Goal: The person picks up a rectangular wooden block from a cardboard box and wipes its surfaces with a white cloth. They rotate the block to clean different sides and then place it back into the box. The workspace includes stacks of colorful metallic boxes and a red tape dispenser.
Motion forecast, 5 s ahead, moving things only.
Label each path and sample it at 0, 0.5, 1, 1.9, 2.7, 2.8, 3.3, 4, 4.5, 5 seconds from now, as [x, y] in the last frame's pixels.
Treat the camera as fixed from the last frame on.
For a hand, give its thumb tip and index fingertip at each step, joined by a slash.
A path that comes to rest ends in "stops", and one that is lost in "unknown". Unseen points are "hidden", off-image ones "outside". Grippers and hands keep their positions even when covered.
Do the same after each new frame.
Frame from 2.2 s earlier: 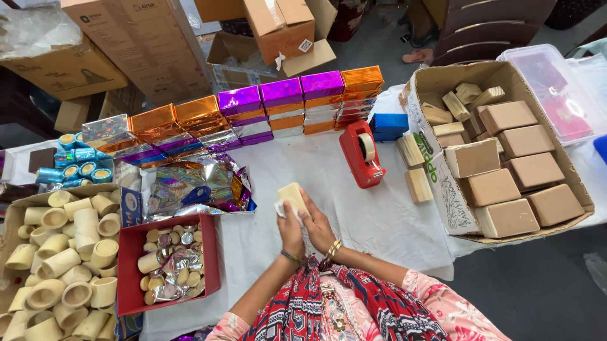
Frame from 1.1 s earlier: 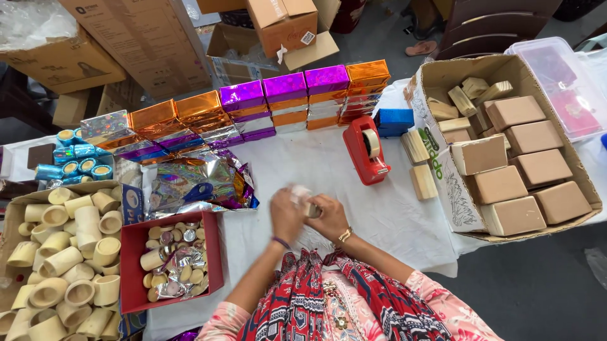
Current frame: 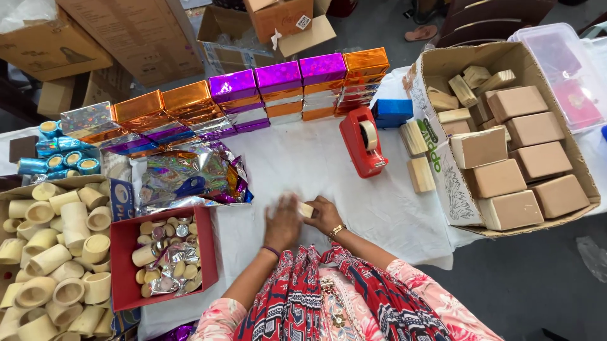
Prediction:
wooden block with two round recesses: [304, 209] [288, 204] [304, 209] [291, 203] [291, 202] [305, 209] [304, 191] [302, 192] [308, 199] [313, 209]
flat wooden block lid: [303, 211] [285, 206] [302, 210] [288, 205] [288, 204] [303, 211] [301, 189] [300, 191] [306, 198] [311, 211]
white cloth: [287, 199] [303, 209] [292, 201] [307, 213] [307, 212] [300, 208] [308, 202] [309, 202] [299, 196] [304, 199]
left hand: [302, 219]/[297, 198] [310, 228]/[304, 203] [309, 219]/[289, 189] [307, 225]/[307, 204] [307, 227]/[312, 206] [302, 220]/[303, 198] [309, 210]/[307, 189] [310, 207]/[306, 185] [304, 204]/[297, 183] [304, 206]/[299, 188]
right hand: [304, 219]/[306, 205] [313, 214]/[311, 211] [305, 220]/[304, 207] [313, 211]/[311, 205] [311, 211]/[311, 207] [307, 216]/[310, 206] [310, 216]/[310, 196] [309, 215]/[313, 195] [308, 214]/[311, 194] [315, 218]/[312, 203]

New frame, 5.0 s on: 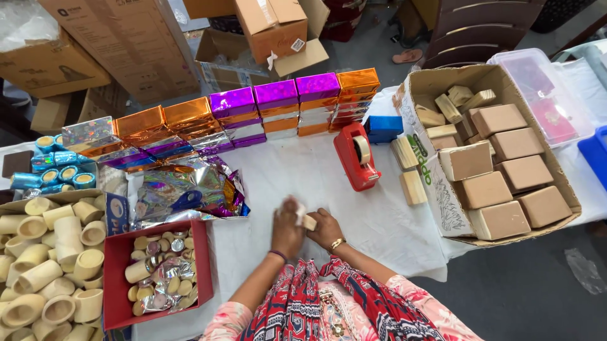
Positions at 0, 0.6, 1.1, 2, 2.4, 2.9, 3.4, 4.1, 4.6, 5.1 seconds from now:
wooden block with two round recesses: [308, 222] [308, 222] [307, 210] [290, 204] [301, 212] [301, 215] [300, 215] [299, 215] [303, 198] [299, 193]
flat wooden block lid: [306, 224] [306, 224] [304, 209] [287, 203] [299, 210] [299, 214] [298, 214] [297, 214] [299, 198] [295, 193]
white cloth: [299, 212] [302, 218] [300, 209] [301, 208] [293, 201] [290, 199] [289, 204] [290, 206] [288, 209] [300, 209]
left hand: [300, 219]/[294, 201] [306, 229]/[304, 207] [309, 221]/[304, 200] [306, 223]/[305, 207] [299, 223]/[300, 201] [293, 222]/[295, 201] [288, 217]/[285, 198] [295, 229]/[297, 209] [289, 216]/[284, 199] [295, 217]/[291, 203]
right hand: [310, 231]/[307, 216] [312, 232]/[313, 221] [310, 222]/[309, 201] [306, 224]/[303, 216] [303, 222]/[300, 218] [303, 218]/[299, 212] [304, 214]/[300, 208] [303, 215]/[298, 212] [307, 217]/[315, 198] [301, 220]/[311, 192]

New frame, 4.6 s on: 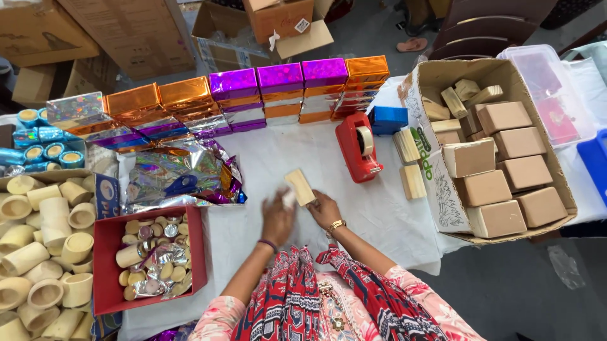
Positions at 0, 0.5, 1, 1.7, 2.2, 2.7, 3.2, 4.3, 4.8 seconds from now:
wooden block with two round recesses: [303, 188] [299, 182] [293, 188] [308, 197] [293, 188] [305, 194] [296, 184] [289, 185] [288, 185]
flat wooden block lid: [299, 188] [295, 182] [290, 190] [305, 199] [290, 190] [302, 197] [292, 186] [285, 187] [285, 187]
white cloth: [287, 198] [300, 199] [308, 191] [295, 189] [310, 192] [290, 186] [313, 195] [307, 194] [308, 194]
left hand: [288, 205]/[284, 188] [294, 207]/[291, 192] [313, 215]/[308, 198] [297, 207]/[294, 191] [308, 215]/[308, 199] [295, 202]/[295, 194] [306, 210]/[308, 192] [299, 198]/[304, 192] [302, 200]/[306, 195]

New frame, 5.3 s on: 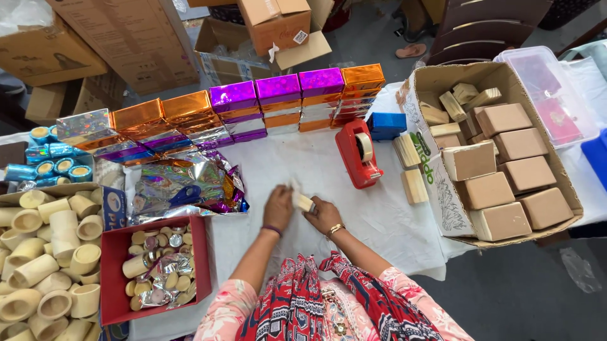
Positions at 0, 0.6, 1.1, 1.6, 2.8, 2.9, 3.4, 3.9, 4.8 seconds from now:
wooden block with two round recesses: [305, 202] [302, 199] [298, 195] [299, 195] [298, 200] [297, 198] [291, 193] [296, 200] [296, 199]
flat wooden block lid: [303, 205] [299, 201] [294, 194] [296, 199] [295, 203] [293, 199] [287, 195] [293, 203] [293, 202]
white cloth: [294, 190] [290, 192] [303, 202] [279, 200] [284, 186] [305, 202] [305, 206] [282, 188] [282, 187]
left hand: [289, 196]/[292, 190] [289, 205]/[294, 196] [295, 210]/[302, 197] [281, 210]/[273, 189] [285, 190]/[284, 182] [298, 204]/[302, 196] [296, 212]/[302, 202] [281, 192]/[282, 183] [278, 194]/[278, 182]

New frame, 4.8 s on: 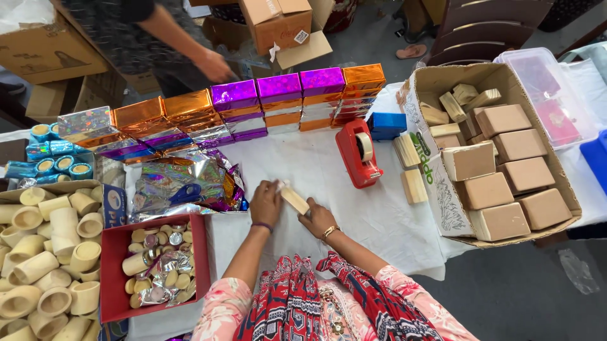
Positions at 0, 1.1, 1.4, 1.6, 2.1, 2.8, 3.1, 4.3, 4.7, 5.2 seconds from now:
white cloth: [282, 187] [294, 202] [299, 203] [281, 191] [295, 198] [281, 191] [283, 206] [301, 213] [304, 213] [256, 216]
left hand: [278, 194]/[278, 182] [292, 214]/[298, 200] [299, 211]/[298, 203] [281, 198]/[281, 191] [291, 199]/[292, 194] [282, 200]/[283, 194] [286, 210]/[287, 203] [297, 214]/[298, 208] [302, 209]/[303, 205] [251, 215]/[248, 211]
right hand: [299, 215]/[309, 207] [307, 204]/[308, 213] [307, 205]/[309, 214] [306, 205]/[308, 214] [307, 204]/[308, 215] [305, 205]/[307, 215] [305, 205]/[306, 215] [302, 225]/[312, 216] [301, 223]/[311, 215] [311, 213]/[317, 202]

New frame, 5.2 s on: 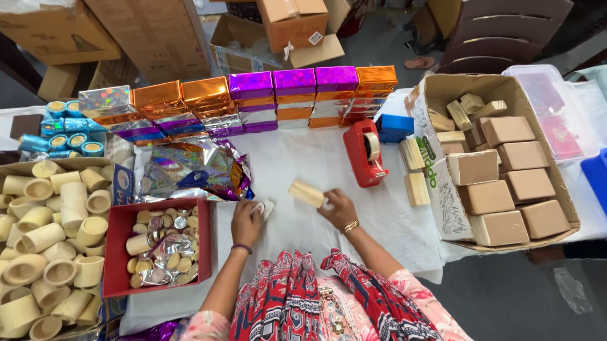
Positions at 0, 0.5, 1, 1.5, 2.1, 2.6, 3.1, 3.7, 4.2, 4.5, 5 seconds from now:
flat wooden block lid: [305, 196] [302, 199] [306, 191] [306, 195] [289, 205] [291, 199] stops
white cloth: [265, 208] [302, 224] [384, 193] stops
left hand: [258, 208]/[255, 204] [297, 221]/[295, 217] [309, 202]/[300, 182] [305, 202]/[299, 185] [266, 213]/[260, 214] [169, 220]/[165, 217] [232, 205]/[239, 198] [294, 192]/[289, 181] [183, 213]/[176, 209] [188, 212]/[182, 211] [306, 198]/[303, 193]
right hand: [317, 210]/[324, 200] [311, 232]/[312, 200] [326, 214]/[327, 179] [310, 215]/[311, 196] [312, 211]/[318, 195] [315, 213]/[318, 194] [318, 208]/[320, 189] [318, 208]/[319, 189] [318, 210]/[315, 191] [319, 211]/[316, 192] [320, 211]/[318, 183]

